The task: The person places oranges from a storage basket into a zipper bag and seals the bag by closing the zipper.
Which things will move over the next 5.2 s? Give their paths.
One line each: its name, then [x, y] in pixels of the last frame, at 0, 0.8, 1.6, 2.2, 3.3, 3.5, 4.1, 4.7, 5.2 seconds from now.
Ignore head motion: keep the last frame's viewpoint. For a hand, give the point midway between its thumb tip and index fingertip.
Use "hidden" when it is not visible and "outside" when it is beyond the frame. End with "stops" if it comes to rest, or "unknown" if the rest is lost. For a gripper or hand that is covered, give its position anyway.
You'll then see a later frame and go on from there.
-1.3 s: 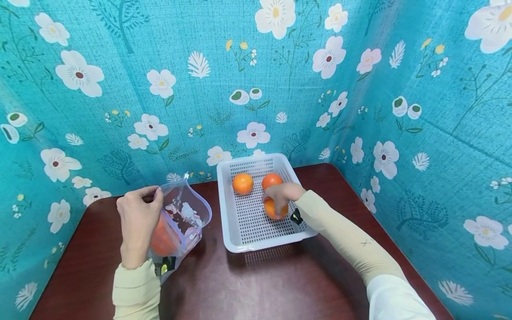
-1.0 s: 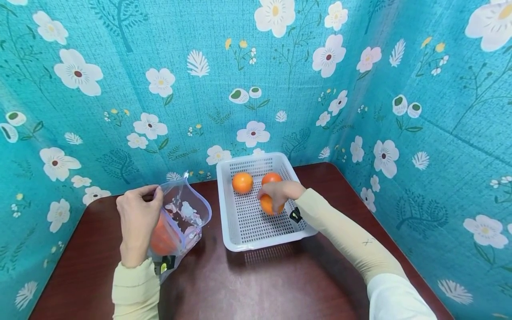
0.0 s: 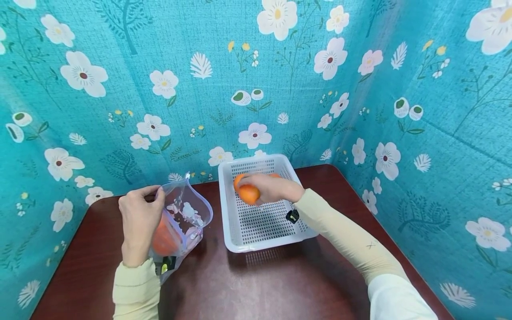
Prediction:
orange: [250, 193] [240, 188] [231, 189] [221, 196] [205, 202] [203, 205] [198, 208] [197, 210] [196, 212]
right hand: [248, 199] [239, 192] [230, 194] [220, 200] [205, 205] [203, 207] [198, 213] [196, 214] [195, 216]

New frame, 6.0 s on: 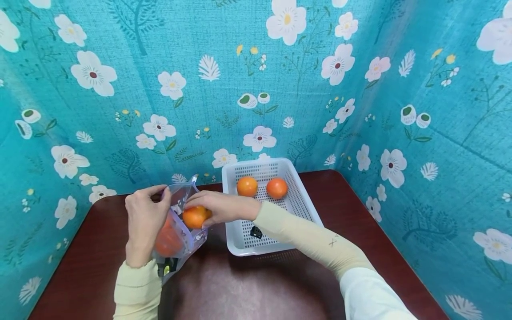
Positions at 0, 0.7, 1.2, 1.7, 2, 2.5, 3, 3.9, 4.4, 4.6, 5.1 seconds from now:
orange: [196, 216] [196, 219] [190, 228] [189, 238] stops
right hand: [196, 220] [196, 223] [196, 221] [207, 206] [221, 193] [242, 188] [263, 186] [276, 191] [279, 197] stops

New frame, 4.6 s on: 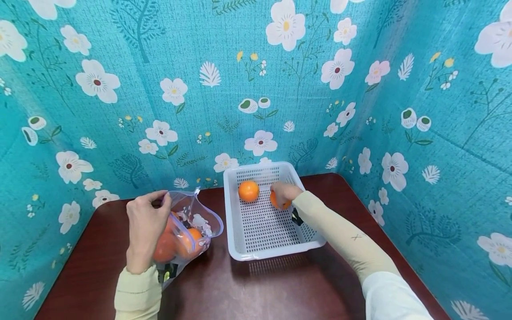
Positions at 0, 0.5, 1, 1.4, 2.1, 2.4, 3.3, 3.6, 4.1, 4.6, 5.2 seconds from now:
orange: [280, 199] [279, 200] [278, 200] [276, 201] [265, 201] [262, 202] [253, 203] [249, 202] [243, 202] [236, 202] [227, 205]
right hand: [281, 201] [280, 201] [278, 202] [275, 204] [266, 203] [264, 203] [255, 204] [251, 204] [245, 204] [237, 203] [228, 205]

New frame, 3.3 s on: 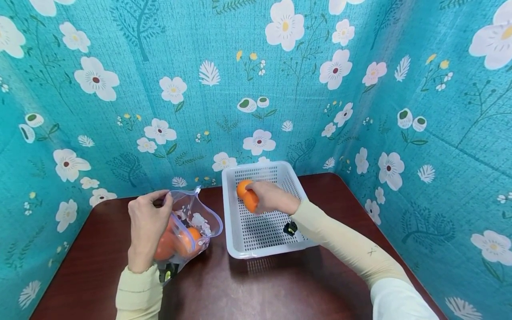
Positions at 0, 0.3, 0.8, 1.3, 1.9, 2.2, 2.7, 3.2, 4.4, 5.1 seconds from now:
orange: [253, 201] [249, 200] [243, 199] [236, 199] [227, 202] [222, 203] [213, 207] [205, 210] [194, 213] [188, 219]
right hand: [254, 203] [249, 203] [244, 203] [236, 202] [227, 204] [221, 205] [213, 209] [206, 214] [194, 218] [194, 218]

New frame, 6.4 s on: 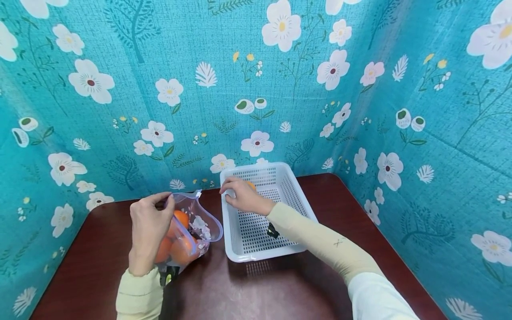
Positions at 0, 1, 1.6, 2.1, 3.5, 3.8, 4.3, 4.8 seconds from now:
orange: [249, 188] [242, 192] [243, 195] [246, 200] [246, 202] [244, 201] [242, 200] [233, 201]
right hand: [226, 195] [240, 192] [244, 195] [247, 200] [245, 201] [244, 201] [241, 200] [232, 200]

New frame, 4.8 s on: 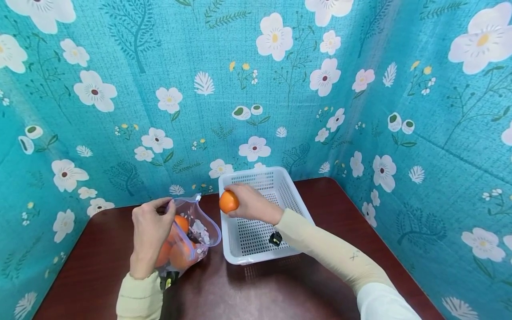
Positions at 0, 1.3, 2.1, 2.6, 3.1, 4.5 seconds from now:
orange: [230, 202] [206, 216] [197, 229] [195, 231] [193, 235] [198, 235]
right hand: [230, 203] [206, 220] [198, 232] [195, 234] [190, 238] [197, 210]

